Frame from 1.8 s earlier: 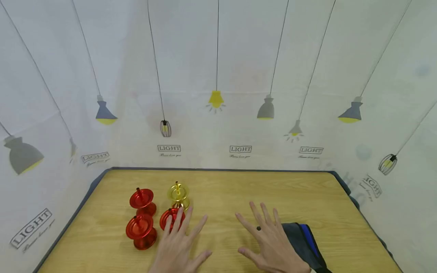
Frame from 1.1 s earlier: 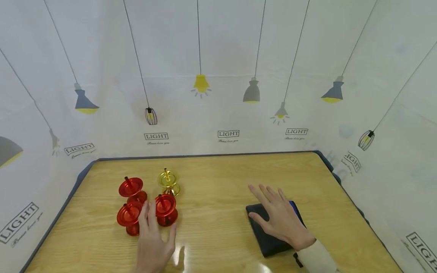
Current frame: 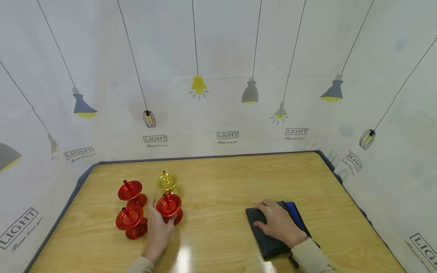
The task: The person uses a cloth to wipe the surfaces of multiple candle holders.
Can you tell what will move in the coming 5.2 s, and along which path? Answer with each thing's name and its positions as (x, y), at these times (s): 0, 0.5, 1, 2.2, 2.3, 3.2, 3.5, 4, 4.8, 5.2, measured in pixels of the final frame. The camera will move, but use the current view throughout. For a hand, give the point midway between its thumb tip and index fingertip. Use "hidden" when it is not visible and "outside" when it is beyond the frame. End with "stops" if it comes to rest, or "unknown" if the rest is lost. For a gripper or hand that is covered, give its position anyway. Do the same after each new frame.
red metal candle holder: (169, 209) (184, 207) (192, 200) (208, 205) (208, 206) (211, 206) (214, 203) (212, 206) (218, 201) (215, 206)
dark gray and blue cloth: (276, 230) (272, 229) (242, 206) (209, 206) (209, 209) (215, 210) (218, 208) (216, 209) (221, 209) (220, 212)
left hand: (169, 203) (187, 201) (196, 194) (213, 201) (215, 203) (217, 202) (217, 200) (218, 204) (220, 198) (220, 204)
right hand: (252, 213) (253, 209) (244, 188) (222, 191) (222, 193) (230, 190) (233, 190) (231, 192) (236, 189) (235, 192)

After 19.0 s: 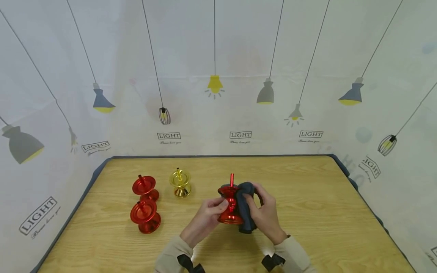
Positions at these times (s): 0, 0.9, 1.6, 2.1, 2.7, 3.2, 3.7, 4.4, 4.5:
red metal candle holder: (231, 202) (229, 203) (232, 202) (233, 202) (224, 195) (227, 193) (230, 200) stops
dark gray and blue cloth: (246, 208) (245, 208) (247, 208) (247, 207) (248, 202) (240, 220) (247, 222) stops
left hand: (232, 199) (231, 200) (234, 198) (235, 197) (226, 190) (228, 189) (229, 193) stops
right hand: (243, 187) (241, 186) (245, 187) (245, 187) (251, 186) (238, 197) (244, 197) stops

